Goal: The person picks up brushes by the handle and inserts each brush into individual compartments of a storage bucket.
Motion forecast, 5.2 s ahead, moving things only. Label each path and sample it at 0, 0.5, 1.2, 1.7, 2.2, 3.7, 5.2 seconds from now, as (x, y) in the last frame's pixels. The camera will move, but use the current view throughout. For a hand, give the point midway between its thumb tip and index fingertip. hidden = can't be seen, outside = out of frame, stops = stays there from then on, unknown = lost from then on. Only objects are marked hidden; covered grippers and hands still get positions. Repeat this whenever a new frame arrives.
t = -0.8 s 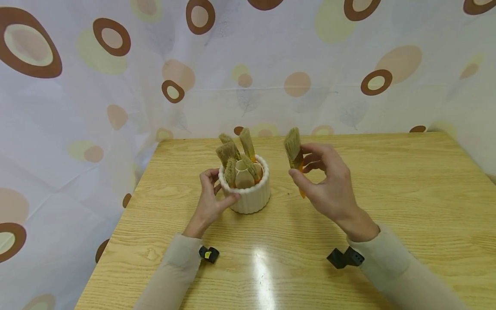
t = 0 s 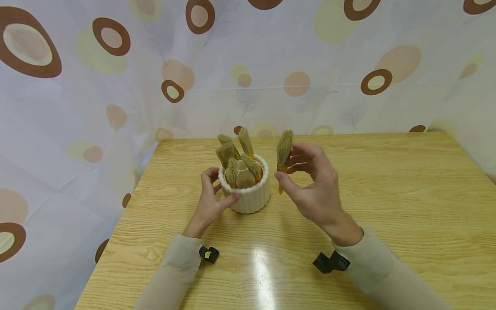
paintbrush with orange handle and tan bristles: (283, 160) (279, 161) (275, 168) (273, 171) (268, 175) (254, 176) (248, 177)
right hand: (287, 161) (283, 163) (279, 168) (276, 172) (272, 175) (258, 177) (257, 180)

